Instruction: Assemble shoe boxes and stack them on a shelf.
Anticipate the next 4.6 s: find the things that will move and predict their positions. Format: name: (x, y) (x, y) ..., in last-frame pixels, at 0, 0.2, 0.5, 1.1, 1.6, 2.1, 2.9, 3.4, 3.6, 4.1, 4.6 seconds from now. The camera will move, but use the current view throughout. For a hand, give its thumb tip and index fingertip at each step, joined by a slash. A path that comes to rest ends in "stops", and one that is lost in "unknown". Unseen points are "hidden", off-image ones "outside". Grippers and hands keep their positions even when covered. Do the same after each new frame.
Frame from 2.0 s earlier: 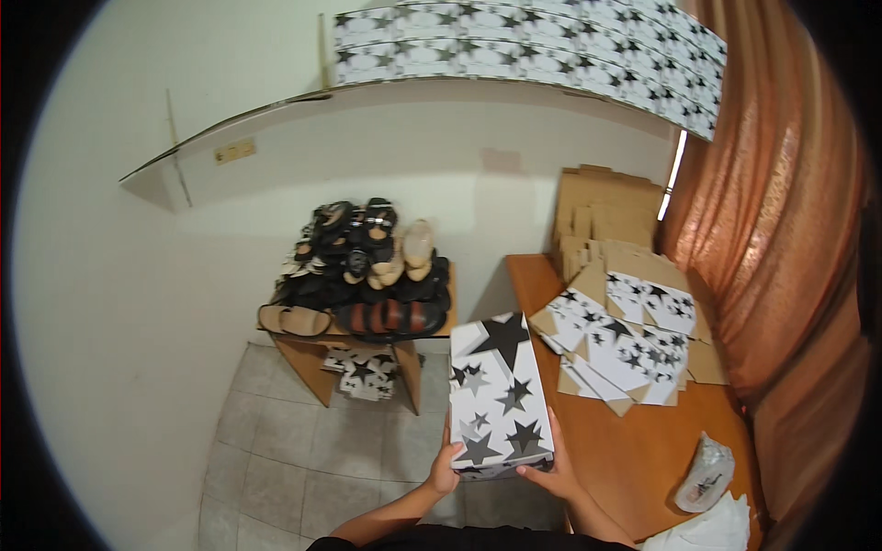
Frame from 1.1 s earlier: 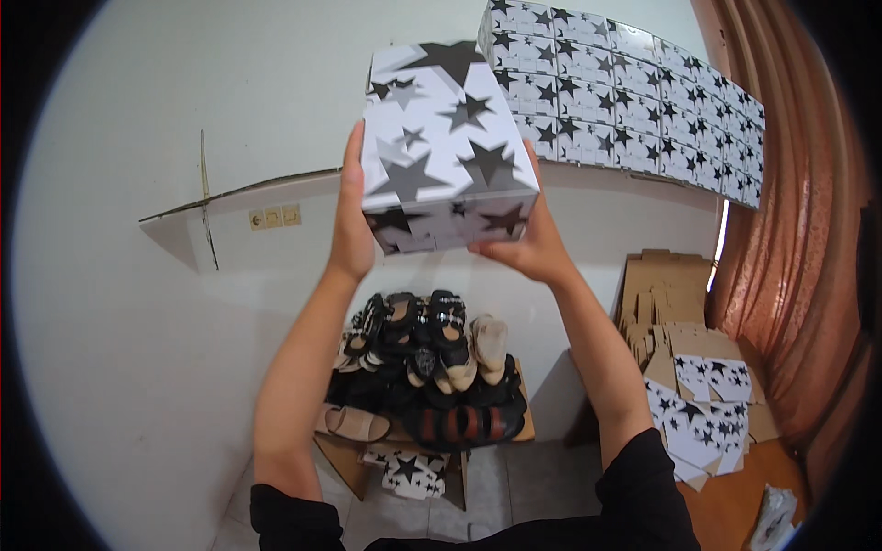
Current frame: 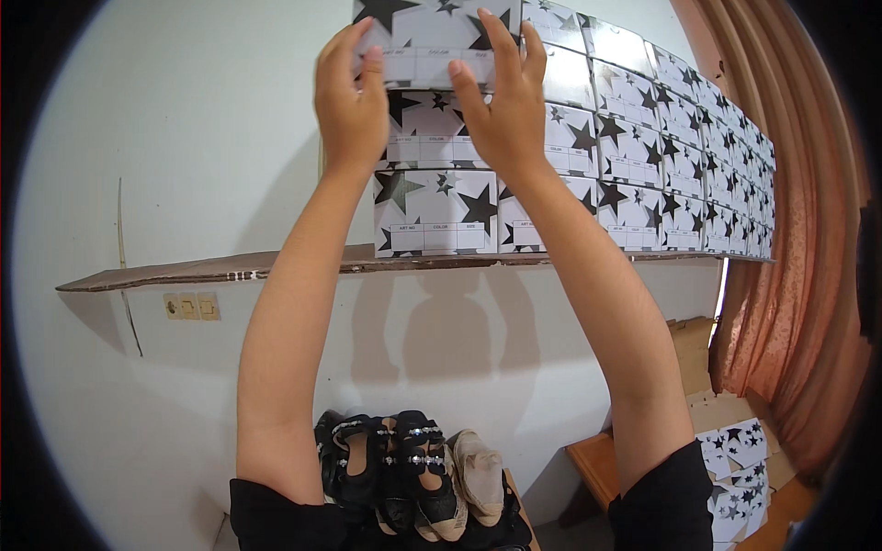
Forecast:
star-patterned shoe box: (434, 41) (441, 47) (436, 65) (456, 92) hidden hidden hidden hidden hidden hidden hidden
star-patterned folding shoe box: (730, 438) (730, 438) (730, 438) (730, 438) (730, 438) (730, 438) (730, 438) (734, 433) (743, 421) (765, 434) hidden
left hand: (383, 50)/(359, 26) (398, 64)/(387, 36) (405, 79)/(391, 55) (441, 467)/(447, 448) (571, 530)/(580, 529) (674, 544)/(679, 537) (678, 490)/(690, 474) (690, 476)/(705, 473) (707, 452)/(718, 447) (700, 423)/(706, 418) (748, 465)/(753, 470)
right hand: (448, 71)/(484, 14) (437, 89)/(454, 52) (434, 110)/(452, 72) (526, 408)/(524, 380) (642, 516)/(648, 507) (700, 542)/(705, 535) (705, 518)/(713, 508) (706, 518)/(712, 511) (716, 517)/(721, 509) unknown

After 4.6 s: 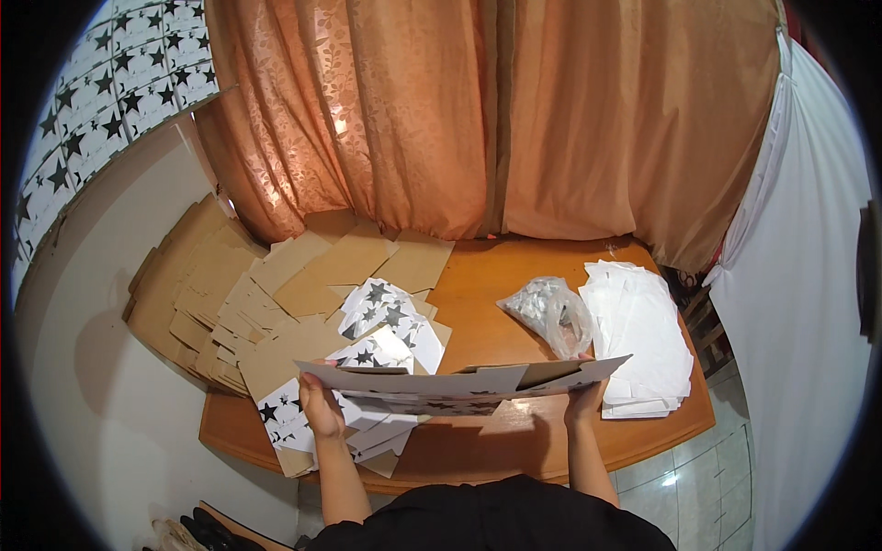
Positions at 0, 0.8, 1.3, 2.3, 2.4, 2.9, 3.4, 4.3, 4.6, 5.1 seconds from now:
star-patterned folding shoe box: (462, 386) (495, 413) (485, 418) (491, 429) (495, 431) (496, 427) (502, 417) (507, 413) stops
left hand: (299, 373)/(320, 363) (373, 374)/(390, 367) (422, 390)/(437, 386) (435, 372)/(440, 374) (437, 373)/(442, 374) (397, 374)/(405, 361) (456, 453)/(457, 411) (478, 408)/(477, 380) (468, 418)/(477, 405) (454, 393)/(438, 365)
right hand: (605, 366)/(586, 354) (562, 394)/(550, 391) (572, 377)/(568, 370) (578, 376)/(567, 379) (580, 374)/(567, 378) (554, 431)/(558, 388) (573, 405)/(566, 380) (569, 405)/(581, 391) (545, 407)/(543, 378) (545, 407)/(546, 377)

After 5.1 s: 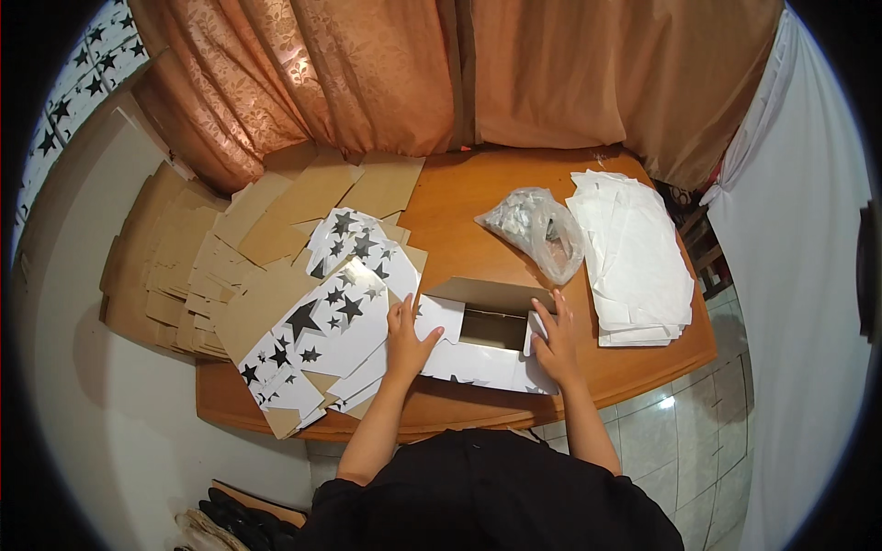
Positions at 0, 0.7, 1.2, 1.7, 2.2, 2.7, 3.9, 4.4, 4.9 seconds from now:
left hand: (434, 326)/(413, 297) (436, 330)/(412, 307) (453, 337)/(415, 306) (433, 320)/(408, 302) (362, 324)/(375, 310) (428, 381)/(422, 369) (486, 382)/(485, 351) (489, 375)/(480, 339) (504, 325)/(514, 326)
right hand: (536, 337)/(535, 302) (532, 338)/(554, 299) (525, 345)/(544, 310) (565, 323)/(556, 317) (604, 312)/(589, 309) (566, 351)/(571, 330) (497, 381)/(503, 344) (494, 386)/(497, 340) (583, 337)/(581, 328)

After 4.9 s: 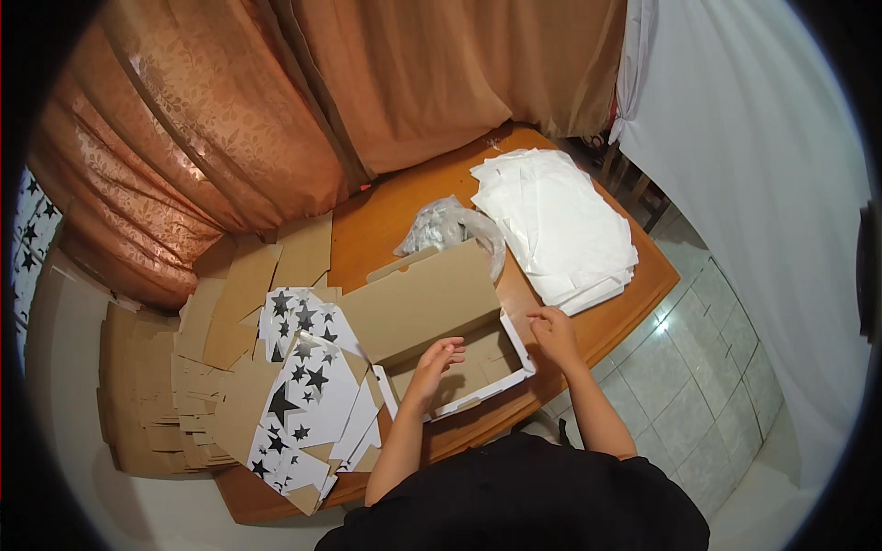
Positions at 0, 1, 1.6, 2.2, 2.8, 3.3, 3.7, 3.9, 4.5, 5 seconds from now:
white tissue paper sheet: (558, 229) (556, 223) (563, 209) (523, 277) (441, 352) (443, 353) (443, 358) (443, 358) (448, 357) (458, 369)
left hand: (449, 345)/(461, 341) (526, 278)/(511, 275) (537, 255)/(533, 266) (468, 315)/(465, 302) (373, 357)/(372, 354) (394, 366)/(388, 366) (382, 337)/(374, 341) (371, 327)/(362, 329) (468, 373)/(478, 348) (473, 373)/(486, 353)
right hand: (530, 325)/(526, 317) (548, 308)/(538, 289) (585, 249)/(579, 243) (538, 189)/(543, 178) (484, 334)/(476, 324) (489, 342)/(498, 339) (486, 342)/(493, 340) (486, 338)/(492, 337) (497, 337)/(499, 310) (503, 403)/(489, 379)

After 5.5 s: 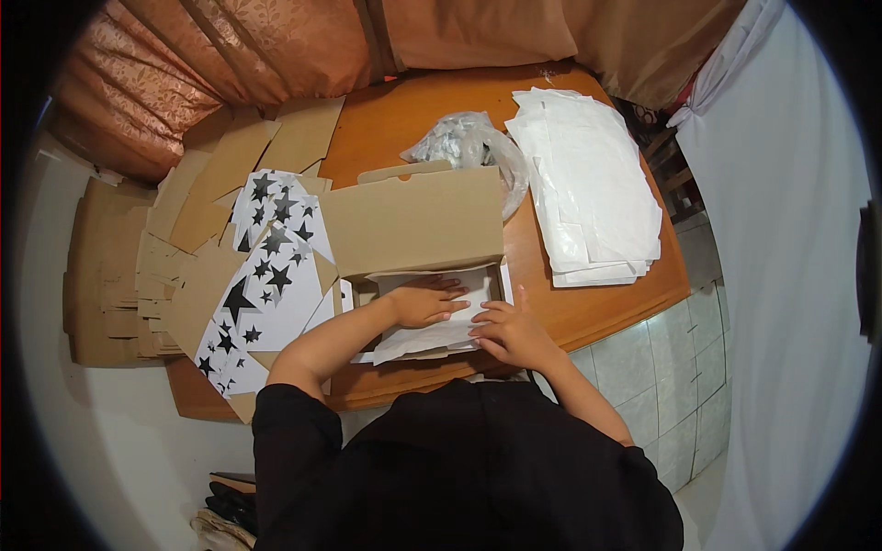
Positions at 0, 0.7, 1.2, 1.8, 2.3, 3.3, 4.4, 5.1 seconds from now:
left hand: (450, 319)/(469, 306) (425, 319)/(444, 305) (394, 346)/(393, 338) (393, 321)/(385, 303) (429, 320)/(435, 310) (411, 355)/(427, 336) (446, 340)/(445, 319) (429, 347)/(425, 320)
right hand: (482, 343)/(478, 337) (476, 328)/(479, 324) (479, 312)/(491, 309) (481, 299)/(479, 279) (467, 285)/(467, 253) (457, 339)/(442, 315) (458, 284)/(451, 271) (463, 321)/(460, 317)

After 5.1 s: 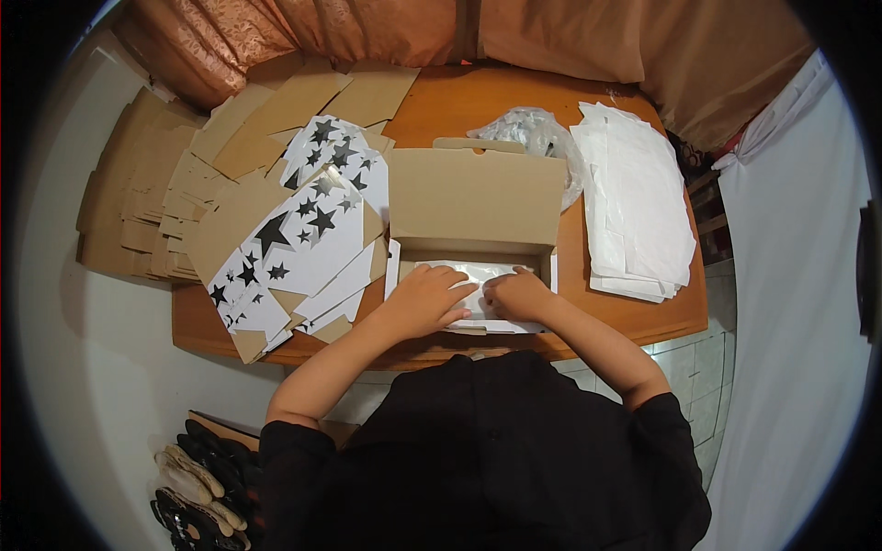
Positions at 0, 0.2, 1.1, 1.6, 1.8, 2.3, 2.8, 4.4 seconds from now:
star-patterned folding shoe box: (474, 249) (474, 249) (474, 249) (474, 249) (474, 249) (474, 249) (466, 238) (466, 274)
small silica gel packet: hidden hidden hidden (554, 167) (568, 176) (508, 260) (478, 273) hidden
left hand: (466, 320)/(466, 294) (480, 323)/(475, 292) (474, 301)/(460, 279) (481, 298)/(463, 279) (480, 296)/(462, 276) (464, 296)/(449, 287) (456, 326)/(445, 289) (423, 330)/(421, 312)
right hand: (499, 306)/(496, 301) (500, 305)/(496, 298) (553, 179)/(551, 169) (555, 171)/(558, 169) (566, 178)/(569, 179) (507, 261)/(511, 262) (539, 178)/(561, 168) (522, 308)/(537, 279)

